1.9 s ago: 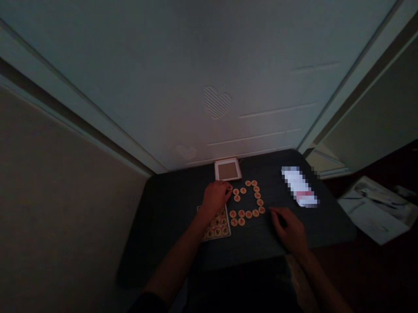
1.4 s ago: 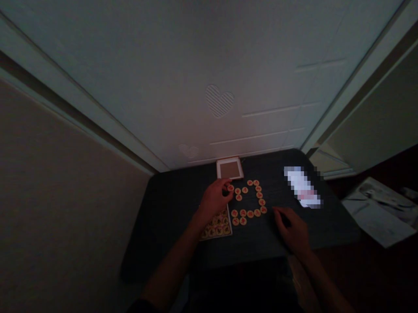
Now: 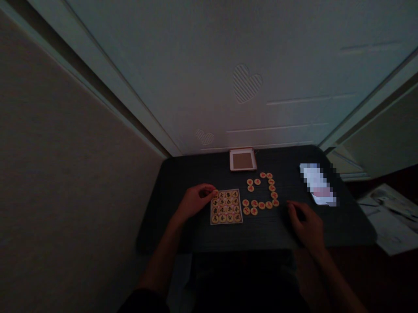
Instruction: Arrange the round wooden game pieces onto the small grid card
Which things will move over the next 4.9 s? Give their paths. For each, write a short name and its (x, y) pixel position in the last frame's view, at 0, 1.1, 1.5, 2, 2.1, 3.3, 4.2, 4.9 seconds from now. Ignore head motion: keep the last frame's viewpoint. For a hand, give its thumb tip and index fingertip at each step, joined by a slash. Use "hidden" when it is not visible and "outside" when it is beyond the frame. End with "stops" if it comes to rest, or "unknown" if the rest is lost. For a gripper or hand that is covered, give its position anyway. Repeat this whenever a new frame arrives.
round wooden piece with red character: (271, 182) (271, 182) (271, 182) (271, 182) (271, 182) (275, 182) (289, 201) (252, 207)
left hand: (216, 193)/(216, 191) (217, 198)/(218, 190) (216, 199)/(217, 193) (217, 199)/(215, 192) (217, 198)/(215, 192) (211, 203)/(213, 198) stops
right hand: (290, 208)/(288, 203) (290, 208)/(288, 203) (290, 207)/(288, 203) (290, 207)/(288, 203) (290, 207)/(287, 203) (281, 189)/(274, 181) (287, 204)/(291, 193) (257, 212)/(253, 205)

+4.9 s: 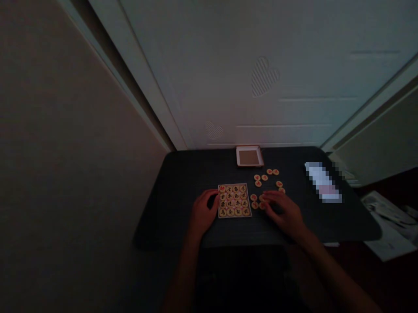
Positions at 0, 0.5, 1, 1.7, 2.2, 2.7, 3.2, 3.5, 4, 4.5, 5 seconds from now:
round wooden piece with red character: (263, 199) (229, 192) (232, 193) (237, 189) (238, 192) (238, 193) (228, 195) (227, 197) (223, 196) stops
right hand: (266, 205)/(262, 198) (233, 198)/(224, 189) (231, 197)/(227, 193) (237, 190)/(233, 192) (235, 198)/(233, 193) (235, 194)/(235, 193) (227, 197)/(225, 194) (225, 196)/(226, 196) (224, 195)/(225, 198) (230, 193)/(223, 191) (238, 189)/(230, 188)

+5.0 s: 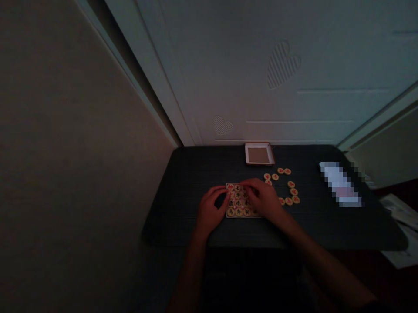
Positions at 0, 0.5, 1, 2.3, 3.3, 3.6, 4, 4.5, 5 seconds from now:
round wooden piece with red character: hidden (263, 197) (263, 197) (265, 184) (263, 203) (259, 205) (265, 200) (258, 201) (257, 202)
left hand: (229, 197)/(230, 192) (227, 195)/(226, 188) (252, 194)/(254, 187) (267, 187)/(270, 182) (263, 207)/(264, 199) (256, 210)/(254, 207) (221, 201)/(222, 200) (227, 207)/(229, 205) (227, 206)/(229, 204)
right hand: (247, 188)/(239, 186) (305, 201)/(303, 196) (311, 197)/(307, 195) (311, 198)/(307, 196) (267, 209)/(263, 202) (262, 210)/(258, 205) (264, 203)/(259, 200) (255, 205)/(253, 199) (255, 204)/(254, 203)

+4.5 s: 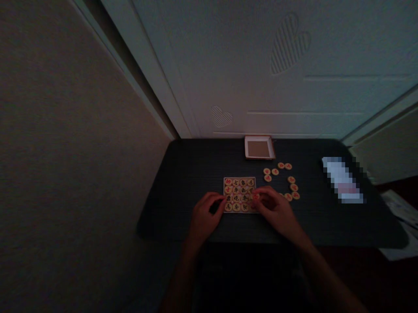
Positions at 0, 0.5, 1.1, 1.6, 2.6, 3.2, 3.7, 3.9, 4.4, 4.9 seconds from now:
round wooden piece with red character: (257, 197) (255, 198) (251, 194) (235, 194) (229, 198) stops
left hand: (224, 202)/(226, 200) (225, 202)/(227, 199) (225, 202)/(227, 199) (224, 202)/(226, 199) (225, 202)/(227, 198) (225, 201)/(229, 197) (222, 201)/(223, 198) (219, 198)/(217, 197) (220, 192)/(221, 190) (271, 164)/(273, 165)
right hand: (253, 201)/(251, 195) (253, 200)/(252, 199) (252, 198)/(247, 195) (236, 197)/(236, 193) (231, 201)/(229, 200) (248, 197)/(241, 195) (293, 201)/(292, 199) (299, 200)/(295, 198) (306, 198)/(300, 202) (306, 198)/(299, 201)

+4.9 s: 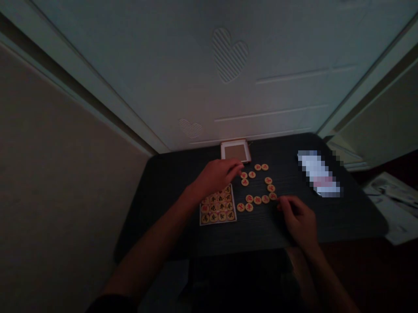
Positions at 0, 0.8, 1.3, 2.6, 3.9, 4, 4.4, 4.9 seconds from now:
round wooden piece with red character: (252, 175) (255, 175) (249, 211) (244, 227) (245, 223) (245, 223) (246, 221) (252, 218)
left hand: (241, 170)/(245, 170) (256, 178)/(259, 175) (254, 216)/(254, 208) (245, 233)/(247, 218) (244, 229)/(244, 218) (243, 228)/(244, 218) (244, 229)/(245, 218) (230, 235)/(231, 227)
right hand: (281, 199)/(277, 203) (288, 197)/(283, 202) (285, 198)/(281, 201) (248, 226)/(246, 225) (248, 230)/(243, 220) (248, 230)/(243, 220) (249, 228)/(245, 223) (253, 223)/(254, 222)

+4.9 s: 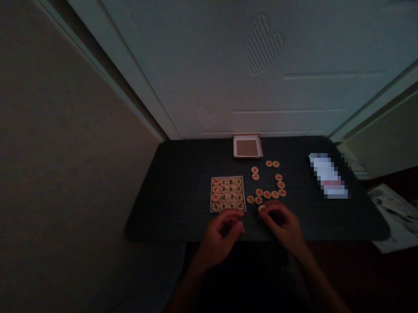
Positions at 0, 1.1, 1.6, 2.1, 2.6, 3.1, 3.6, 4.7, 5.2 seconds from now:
round wooden piece with red character: (262, 210) (263, 202) (233, 202) (222, 208) stops
left hand: (242, 222)/(242, 216) (222, 214)/(212, 191) (222, 216)/(213, 193) (223, 215)/(217, 194) (224, 216)/(217, 194) (224, 216)/(217, 196) (223, 216)/(216, 196) (220, 212)/(213, 193) (220, 204)/(217, 188)
right hand: (263, 214)/(263, 214) (264, 203)/(259, 201) (234, 204)/(227, 200) (224, 208)/(223, 210) (225, 203)/(222, 202) (226, 194)/(219, 193) (230, 190)/(222, 186) (298, 195)/(294, 190) (297, 195)/(292, 190)

